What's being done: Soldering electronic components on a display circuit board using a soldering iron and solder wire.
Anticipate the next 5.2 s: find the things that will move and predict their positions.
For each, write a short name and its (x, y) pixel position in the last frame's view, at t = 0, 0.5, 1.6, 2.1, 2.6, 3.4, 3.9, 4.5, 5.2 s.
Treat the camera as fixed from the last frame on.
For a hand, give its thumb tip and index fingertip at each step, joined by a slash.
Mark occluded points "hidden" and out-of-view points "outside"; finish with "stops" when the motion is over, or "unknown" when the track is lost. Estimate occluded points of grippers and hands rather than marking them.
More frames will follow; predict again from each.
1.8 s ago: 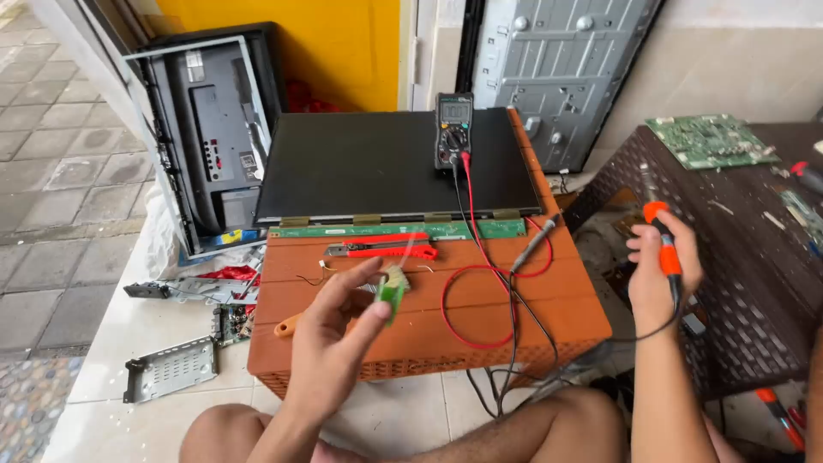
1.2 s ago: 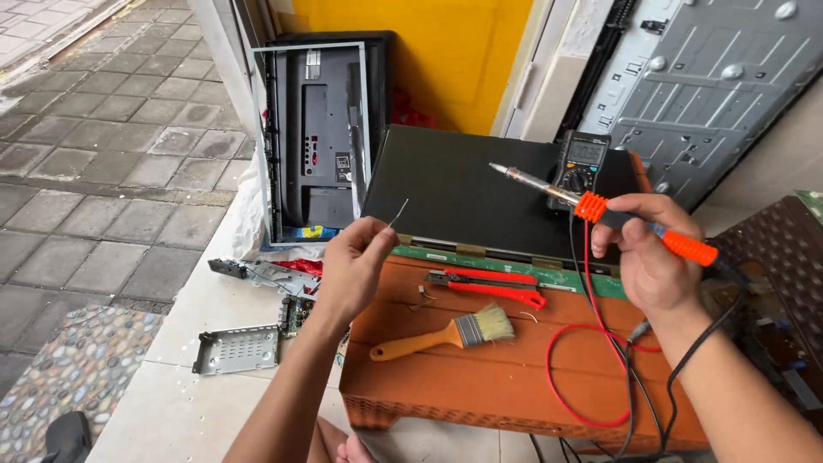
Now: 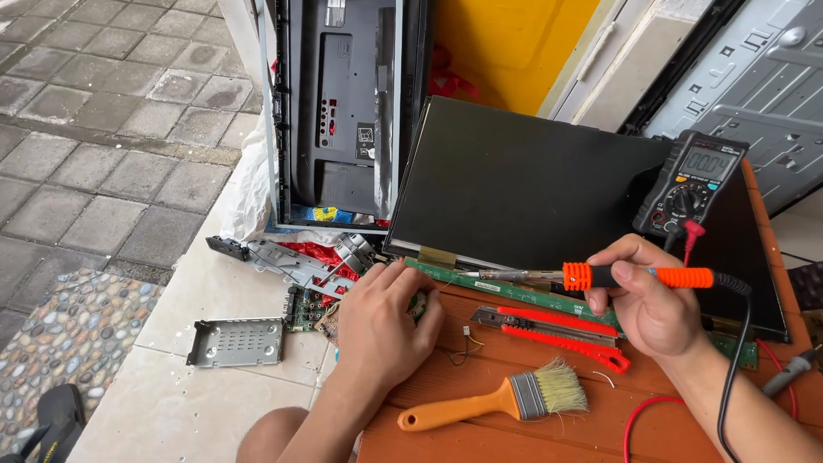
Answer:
green spool of solder wire: (418, 304) (417, 304) (417, 307) (418, 307) (417, 306) (413, 303) (421, 303) (421, 303) (433, 311)
left hand: (429, 296)/(425, 295) (427, 296)/(423, 294) (430, 297)/(426, 297) (431, 299)/(428, 297) (430, 298)/(428, 296) (429, 292)/(425, 293) (433, 296)/(430, 291) (434, 294)/(431, 291) (447, 300)/(446, 300)

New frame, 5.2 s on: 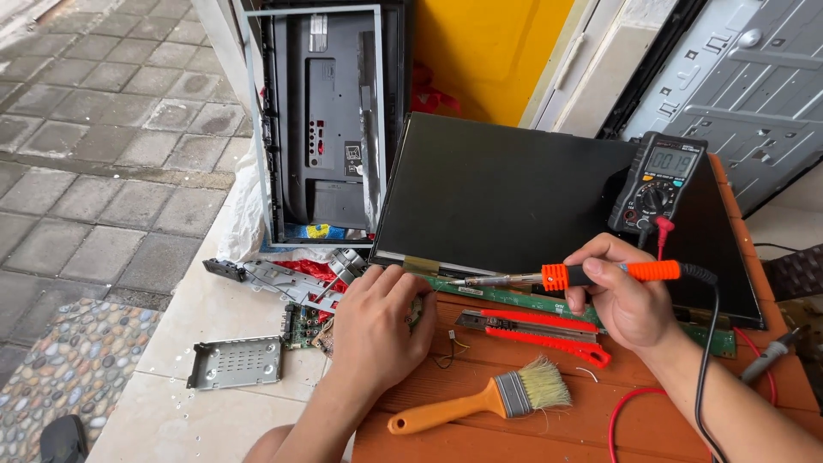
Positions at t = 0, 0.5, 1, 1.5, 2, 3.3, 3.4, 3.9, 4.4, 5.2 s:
green spool of solder wire: (415, 310) (588, 396) (471, 245) (408, 163) stops
left hand: (429, 299)/(426, 298) (603, 397)/(609, 389) (370, 149)/(375, 151) (417, 159)/(418, 161) stops

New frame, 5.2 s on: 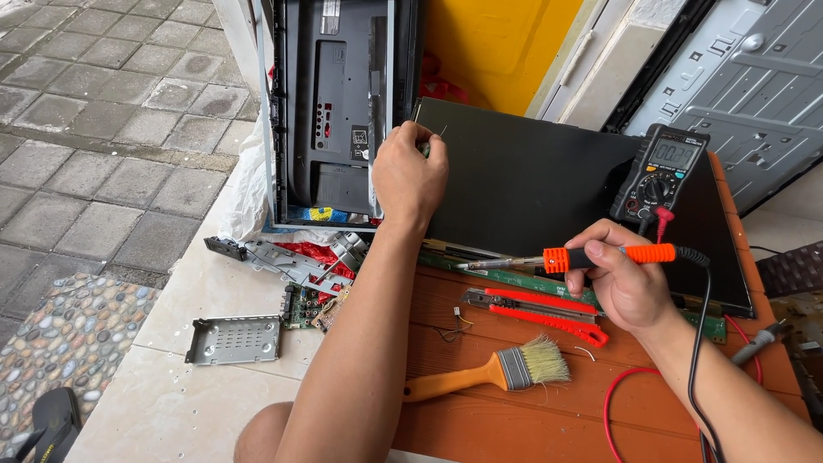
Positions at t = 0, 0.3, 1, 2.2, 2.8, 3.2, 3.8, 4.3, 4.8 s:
orange and black soldering iron: (568, 258) (576, 259) outside (583, 251) (563, 263) stops
green spool of solder wire: (424, 149) (424, 149) (416, 149) (412, 282) stops
left hand: (431, 142)/(427, 146) (433, 142)/(429, 146) (428, 142)/(423, 144) (426, 271)/(418, 270) (429, 279)/(419, 278) stops
right hand: (592, 245)/(575, 250) (602, 242)/(583, 249) outside (613, 243)/(588, 237) (588, 251)/(564, 249) stops

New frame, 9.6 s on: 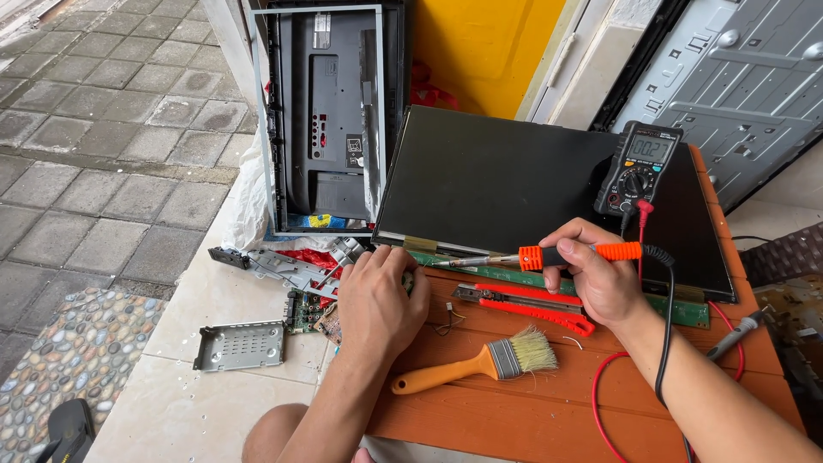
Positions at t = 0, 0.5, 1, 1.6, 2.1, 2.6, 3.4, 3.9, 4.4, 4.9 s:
orange and black soldering iron: (543, 257) (551, 255) (558, 245) outside outside (815, 238) outside outside (818, 252) outside
green spool of solder wire: (408, 280) (413, 284) (418, 295) (456, 386) stops
left hand: (418, 273)/(410, 274) (423, 277)/(415, 279) (432, 283)/(419, 285) (423, 285)/(428, 271) (424, 304)/(432, 277) (426, 306)/(426, 287) (435, 313)/(423, 301) (428, 289)/(419, 283) (436, 295)/(431, 285) (441, 307)/(431, 291)
right hand: (562, 241)/(542, 245) (574, 237)/(550, 241) (583, 228)/(558, 233) outside outside (818, 234)/outside outside outside (813, 251)/(820, 244) outside

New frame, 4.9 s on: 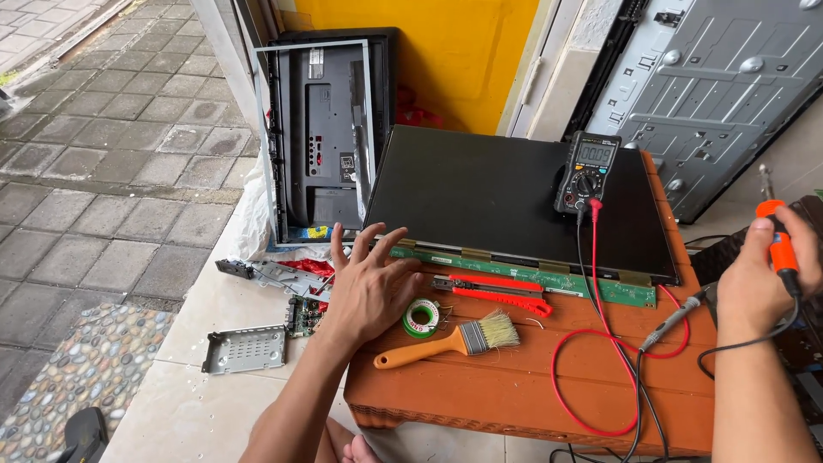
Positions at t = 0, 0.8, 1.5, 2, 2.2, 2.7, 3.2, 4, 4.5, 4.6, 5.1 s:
orange and black soldering iron: (773, 220) (765, 228) (752, 219) (734, 213) (749, 213) (743, 221) (752, 196) (545, 283) (805, 219) (734, 219) (549, 228)
green spool of solder wire: (420, 318) (420, 318) (407, 294) (388, 283) (414, 277) (426, 287) (413, 262) (453, 297) (385, 252) (386, 254) (400, 259)
left hand: (423, 276)/(415, 267) (411, 271)/(410, 267) (438, 314)/(424, 284) (386, 265)/(407, 278) (408, 256)/(412, 281) (431, 290)/(428, 300) (434, 272)/(431, 278) (495, 316)/(488, 318) (412, 260)/(405, 260) (412, 261)/(405, 261) (419, 265)/(409, 265)
right hand: (766, 227)/(779, 211) (745, 230)/(756, 219) (762, 219)/(757, 206) (743, 219)/(742, 202) (750, 221)/(752, 203) (748, 217)/(746, 207) (728, 222)/(740, 198) (536, 309)/(539, 283) (819, 298)/outside (757, 235)/(757, 209) (570, 218)/(552, 218)

